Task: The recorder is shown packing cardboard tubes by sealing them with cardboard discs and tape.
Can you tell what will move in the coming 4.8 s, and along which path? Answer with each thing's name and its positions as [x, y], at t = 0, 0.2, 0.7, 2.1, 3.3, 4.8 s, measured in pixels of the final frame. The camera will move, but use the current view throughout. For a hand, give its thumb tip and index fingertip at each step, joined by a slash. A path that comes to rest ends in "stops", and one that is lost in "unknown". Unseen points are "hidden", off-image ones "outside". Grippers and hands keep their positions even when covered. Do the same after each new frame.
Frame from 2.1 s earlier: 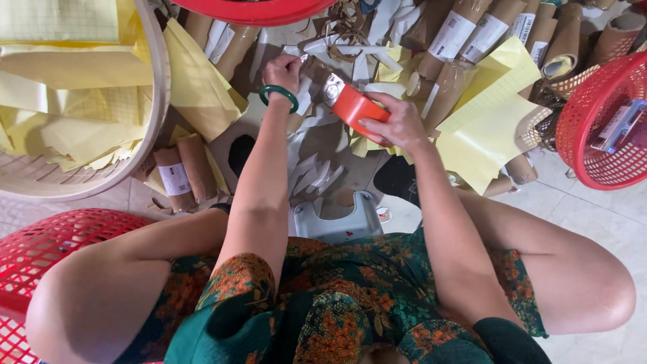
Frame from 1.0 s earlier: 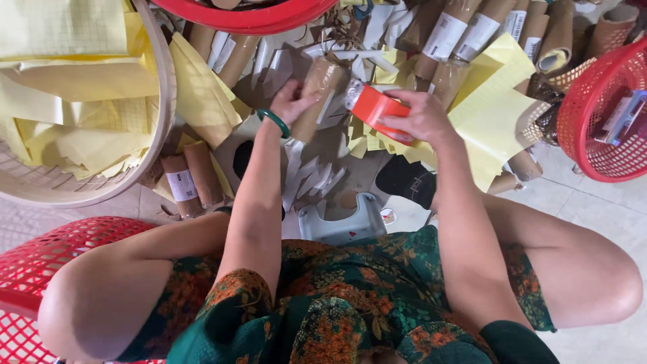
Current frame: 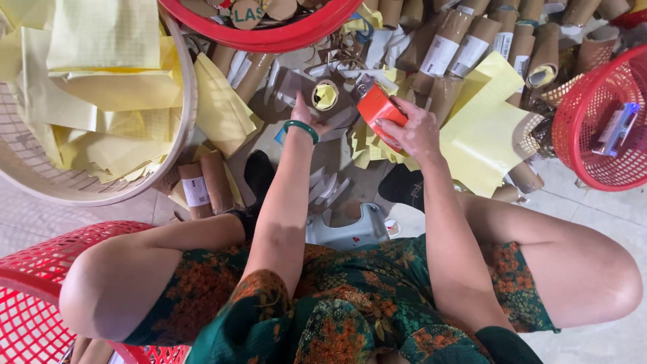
orange tape dispenser: [378, 108] [383, 106] [381, 97] [392, 104] [373, 116] [370, 118]
left hand: [299, 95]/[320, 106] [288, 70]/[285, 67] [282, 28]/[266, 11] [313, 82]/[309, 79] [323, 77]/[327, 78] [326, 108]/[318, 73]
right hand: [378, 123]/[391, 99] [382, 119]/[397, 96] [384, 116]/[399, 89] [394, 118]/[405, 92] [383, 137]/[382, 99] [366, 138]/[378, 108]

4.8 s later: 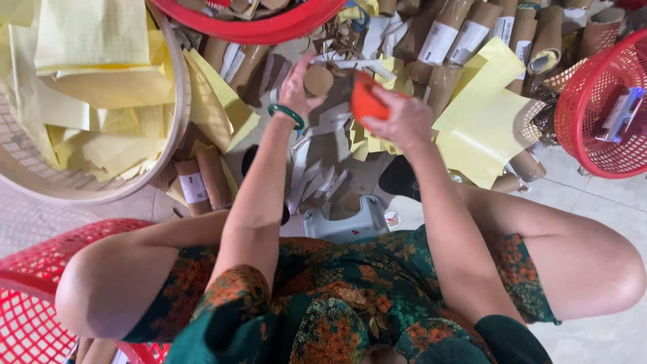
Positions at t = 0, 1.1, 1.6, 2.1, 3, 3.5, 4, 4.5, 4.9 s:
orange tape dispenser: [368, 101] [361, 102] [361, 102] [363, 92] [364, 127] [364, 127] [364, 127] [356, 98] [357, 91]
labelled cardboard tube: [317, 84] [316, 79] [318, 79] [324, 110] [383, 79] hidden hidden hidden hidden
labelled cardboard tube: [437, 43] [437, 43] [437, 43] [437, 43] [437, 43] [447, 49] [425, 28] [308, 75] [318, 83]
left hand: [323, 92]/[313, 55] [302, 59]/[292, 67] [330, 71]/[321, 59] [300, 63]/[305, 63] [361, 94]/[348, 84] [362, 80]/[368, 65] [363, 92]/[360, 82] [321, 79]/[295, 51] [328, 94]/[314, 60]
right hand: [365, 122]/[376, 89] [363, 117]/[370, 87] [360, 123]/[365, 88] [357, 109]/[365, 88] [406, 80]/[398, 89] [431, 53]/[468, 26] [411, 39]/[455, 12] [344, 122]/[370, 85] [361, 110]/[375, 84]

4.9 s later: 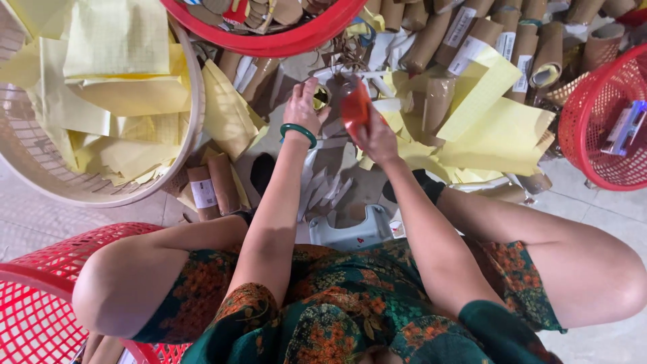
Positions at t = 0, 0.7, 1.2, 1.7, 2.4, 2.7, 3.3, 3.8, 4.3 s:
orange tape dispenser: [355, 107] [374, 98] [380, 96] [377, 101] [374, 110] [385, 113] [350, 109] [369, 113] [357, 119]
round cardboard disc: hidden hidden [314, 54] [320, 87] [318, 89] [318, 89] [311, 91] [325, 99] hidden
left hand: [328, 110]/[315, 79] [292, 29]/[283, 4] [324, 69]/[289, 41] [324, 104]/[313, 78] [309, 73]/[312, 78] [292, 72]/[292, 79] [327, 100]/[304, 75] [324, 115]/[324, 80] [310, 83]/[315, 82]
right hand: [359, 126]/[372, 102] [376, 111]/[387, 95] [383, 105]/[395, 90] [381, 111]/[391, 97] [385, 125]/[385, 96] [387, 127]/[393, 101] [348, 126]/[356, 100] [363, 136]/[373, 105] [371, 127]/[370, 96]

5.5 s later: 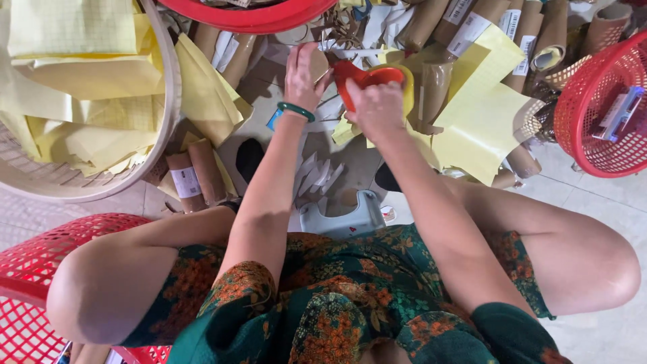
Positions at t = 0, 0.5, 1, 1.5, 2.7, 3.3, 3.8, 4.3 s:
orange tape dispenser: [370, 84] [366, 105] [361, 131] [361, 131] [373, 97] [432, 97] [435, 100] [440, 126]
labelled cardboard tube: [317, 71] [325, 104] [381, 48] outside hidden hidden hidden hidden
labelled cardboard tube: [434, 93] [434, 93] [434, 93] [433, 91] [320, 72] [348, 90] stops
left hand: [321, 71]/[308, 41] [299, 53]/[302, 49] [384, 83]/[365, 67] [299, 3]/outside [316, 86]/[307, 53] outside unknown
right hand: [346, 119]/[350, 80] [359, 100]/[336, 109] [401, 99]/[408, 83] [420, 97]/[435, 90] [354, 113]/[372, 84] [401, 107]/[406, 89] [405, 105]/[412, 87] [406, 114]/[412, 96]

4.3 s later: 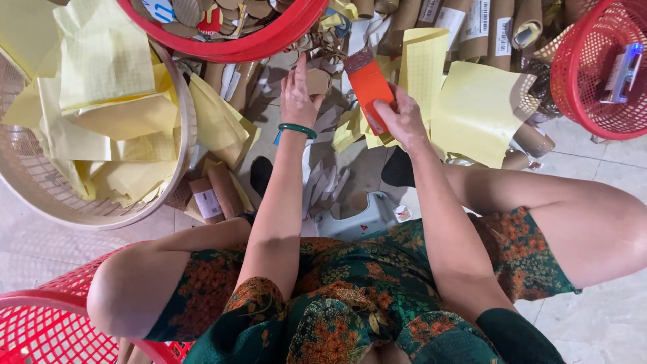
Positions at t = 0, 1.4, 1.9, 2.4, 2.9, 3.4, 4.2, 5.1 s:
orange tape dispenser: [370, 91] [339, 101] [335, 96] [318, 110] [319, 124] [320, 119] [372, 111] [329, 94]
left hand: [322, 96]/[301, 53] [291, 83]/[289, 77] [313, 102]/[309, 59] [297, 66]/[305, 69] [296, 82]/[302, 77] [300, 85]/[300, 82] [275, 77]/[276, 78] [320, 90]/[296, 63]
right hand: [378, 101]/[383, 84] [351, 117]/[360, 99] [348, 120]/[359, 92] [359, 108]/[358, 86] [360, 108]/[359, 85] [361, 106]/[359, 84] [402, 112]/[400, 90] [344, 123]/[349, 92]

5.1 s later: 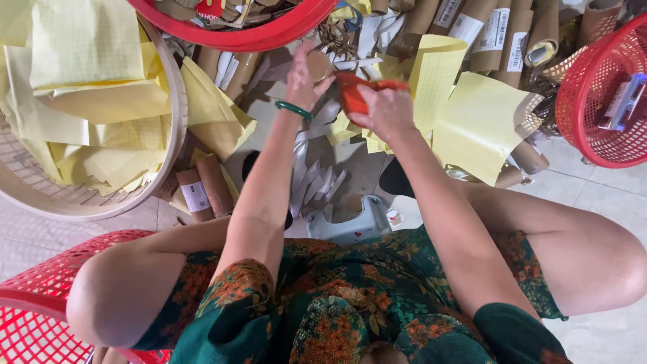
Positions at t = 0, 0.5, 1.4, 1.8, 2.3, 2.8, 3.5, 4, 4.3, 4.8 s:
orange tape dispenser: [360, 94] [357, 106] [337, 112] [335, 106] [321, 105] [332, 110] [365, 111] [366, 133] [383, 204] [383, 204]
labelled cardboard tube: [317, 71] [312, 115] [296, 90] [286, 98] [282, 99] [295, 105] [305, 108] [344, 117] [379, 137] [394, 179]
left hand: [332, 80]/[312, 48] [310, 84]/[301, 79] [293, 90]/[301, 91] [251, 75]/[271, 82] [268, 86]/[258, 78] [304, 117]/[282, 88] [312, 114]/[294, 107] [344, 120]/[345, 108] [381, 146]/[374, 124] [401, 196]/[390, 167]
right hand: [355, 120]/[364, 88] [367, 114]/[371, 94] [345, 122]/[343, 99] [341, 116]/[343, 92] [324, 112]/[330, 91] [335, 115]/[339, 96] [365, 120]/[373, 99] [363, 128]/[364, 117] [431, 88]/[428, 77] [451, 159]/[467, 126]

